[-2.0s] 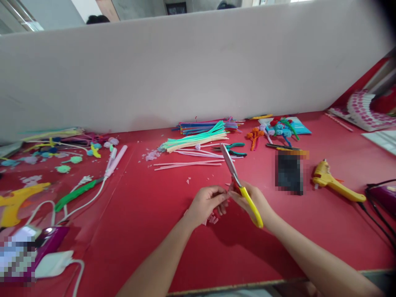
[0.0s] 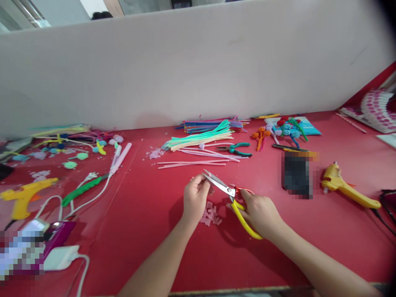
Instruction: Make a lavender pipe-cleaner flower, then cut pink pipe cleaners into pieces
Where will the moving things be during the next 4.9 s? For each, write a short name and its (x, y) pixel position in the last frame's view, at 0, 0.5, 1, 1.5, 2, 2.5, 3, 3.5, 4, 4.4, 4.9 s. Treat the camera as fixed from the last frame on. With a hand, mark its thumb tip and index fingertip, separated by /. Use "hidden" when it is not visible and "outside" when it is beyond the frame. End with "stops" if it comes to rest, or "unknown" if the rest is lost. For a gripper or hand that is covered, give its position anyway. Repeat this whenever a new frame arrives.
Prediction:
yellow and red handled scissors: (233, 197) (232, 199) (231, 200) (230, 200) (231, 200) (236, 185) (238, 170) (235, 174) (234, 175) (234, 176) (232, 195)
small pink snippet: (205, 175) (205, 174) (203, 173) (203, 174) (203, 174) (208, 174) (225, 184) (222, 185) (224, 190) (214, 178) (207, 176)
left hand: (211, 180)/(213, 183) (208, 178)/(210, 181) (206, 179)/(208, 181) (206, 179)/(208, 182) (205, 178)/(208, 182) (209, 178)/(210, 182) (217, 183)/(220, 188) (221, 185)/(220, 183) (224, 190)/(224, 194) (213, 181)/(214, 184) (206, 178)/(206, 182)
right hand: (234, 203)/(242, 202) (231, 204)/(240, 205) (229, 206)/(239, 205) (230, 207)/(239, 207) (231, 206)/(239, 206) (232, 192)/(239, 195) (228, 182)/(238, 191) (224, 186)/(234, 198) (227, 188)/(233, 194) (227, 189)/(237, 194) (227, 207)/(240, 210)

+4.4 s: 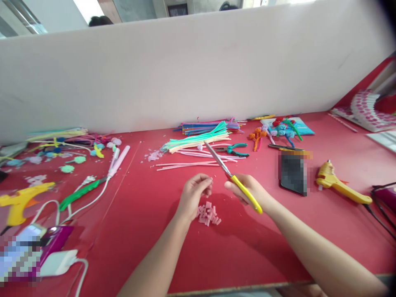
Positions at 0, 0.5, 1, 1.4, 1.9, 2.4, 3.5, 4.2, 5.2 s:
yellow and red handled scissors: (231, 176) (230, 194) (229, 195) (234, 182) (233, 182) (244, 169) (233, 179) (227, 189) (229, 186)
small pink snippet: (212, 178) (205, 176) (204, 177) (206, 176) (227, 194) hidden hidden hidden hidden
small pink snippet: hidden hidden hidden hidden hidden hidden (215, 200) (216, 188) (206, 174)
left hand: (211, 181)/(212, 184) (204, 178)/(204, 182) (203, 177)/(203, 182) (204, 176)/(204, 182) (227, 194)/(225, 200) (201, 180)/(203, 180) (216, 202)/(219, 204) (218, 189)/(214, 188) (207, 177)/(207, 178)
right hand: (225, 188)/(235, 194) (225, 206)/(238, 209) (226, 205)/(239, 208) (229, 191)/(239, 197) (231, 194)/(235, 198) (242, 178)/(247, 182) (235, 188)/(242, 191) (226, 200)/(230, 203) (228, 194)/(235, 192)

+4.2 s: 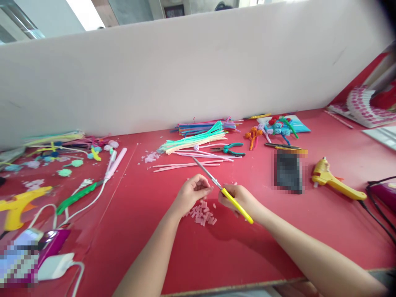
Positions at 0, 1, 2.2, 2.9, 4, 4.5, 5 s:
yellow and red handled scissors: (222, 189) (224, 186) (225, 194) (226, 194) (225, 194) (236, 180) (231, 184)
small pink snippet: (211, 188) (201, 174) (197, 173) (197, 173) (197, 172) (223, 193) (220, 192)
left hand: (213, 189)/(208, 188) (201, 178)/(202, 179) (199, 178)/(201, 180) (199, 178)/(201, 180) (200, 177)/(201, 179) (223, 193)/(223, 201) (222, 194)/(221, 197)
right hand: (221, 200)/(225, 203) (223, 194)/(230, 191) (227, 200)/(233, 198) (226, 200)/(234, 199) (224, 198)/(234, 200) (227, 190)/(230, 198) (225, 194)/(232, 197)

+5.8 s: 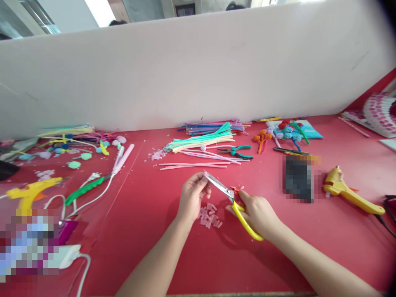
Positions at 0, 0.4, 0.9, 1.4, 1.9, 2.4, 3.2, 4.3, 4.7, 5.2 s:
yellow and red handled scissors: (233, 199) (233, 200) (233, 200) (234, 195) (246, 187) (236, 190) (234, 199) (234, 199) (234, 198) (237, 188)
small pink snippet: (205, 174) (206, 174) (206, 174) (211, 176) (233, 196) (221, 185) (206, 175) (206, 175) (206, 174) (218, 181)
left hand: (208, 179)/(209, 181) (208, 179)/(209, 181) (208, 178)/(209, 181) (212, 181)/(213, 182) (233, 199)/(233, 204) (221, 187)/(221, 188) (208, 179)/(209, 180) (208, 179)/(209, 180) (208, 179)/(209, 180) (220, 185)/(221, 187)
right hand: (231, 205)/(241, 205) (232, 205)/(241, 207) (232, 205)/(241, 208) (231, 201)/(240, 204) (237, 198)/(239, 202) (233, 200)/(242, 200) (233, 205)/(243, 207) (232, 205)/(242, 207) (233, 205)/(243, 207) (232, 194)/(237, 198)

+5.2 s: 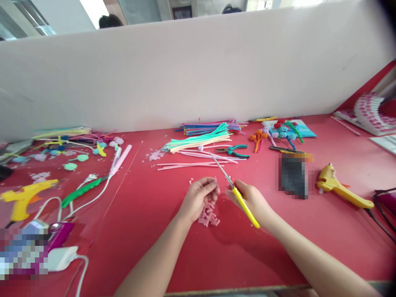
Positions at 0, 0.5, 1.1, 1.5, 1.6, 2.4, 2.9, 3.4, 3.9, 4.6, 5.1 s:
yellow and red handled scissors: (233, 186) (241, 185) (229, 194) (229, 196) (229, 196) (229, 196) (230, 196) (229, 196) (240, 182) (246, 177) (241, 178)
small pink snippet: (215, 180) (229, 193) (204, 175) (202, 173) (202, 173) (202, 173) (202, 173) (202, 173) (222, 188) (230, 192) (232, 194)
left hand: (216, 184)/(218, 186) (229, 195)/(230, 199) (207, 178)/(208, 178) (205, 178)/(205, 178) (204, 178)/(205, 179) (204, 177)/(206, 179) (204, 178)/(206, 178) (204, 177)/(206, 178) (222, 189)/(221, 191) (231, 195)/(229, 202) (233, 197)/(231, 203)
right hand: (229, 192)/(234, 196) (232, 194)/(234, 198) (228, 201)/(236, 200) (228, 202)/(237, 202) (228, 202)/(237, 202) (229, 202)/(238, 202) (228, 203)/(238, 203) (229, 202)/(239, 203) (231, 190)/(233, 196) (234, 188)/(238, 197) (233, 193)/(241, 202)

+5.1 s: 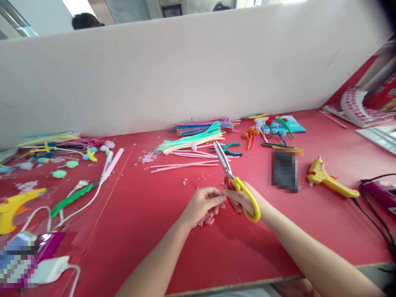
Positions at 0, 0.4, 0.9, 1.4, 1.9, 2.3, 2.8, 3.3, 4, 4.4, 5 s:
yellow and red handled scissors: (233, 177) (233, 177) (228, 188) (227, 190) (224, 196) (223, 196) (221, 196) (221, 196) (220, 195) (230, 181) (238, 172)
small pink snippet: (224, 193) (223, 193) (221, 190) (204, 179) (199, 176) (197, 176) (196, 177) (196, 177) (195, 176) (211, 183) hidden
left hand: (224, 196)/(224, 202) (223, 196)/(222, 201) (219, 191)/(220, 196) (203, 181)/(204, 183) (198, 178)/(199, 181) (196, 178)/(197, 182) (196, 179)/(197, 183) (196, 179)/(196, 183) (196, 179)/(196, 183) (210, 185)/(213, 188) (204, 183)/(204, 185)
right hand: (225, 191)/(233, 200) (226, 191)/(236, 201) (224, 195)/(225, 196) (220, 203)/(231, 203) (218, 206)/(235, 211) (217, 207)/(234, 211) (217, 206)/(233, 211) (216, 208)/(232, 212) (216, 202)/(230, 209) (225, 191)/(231, 196) (238, 181)/(243, 186)

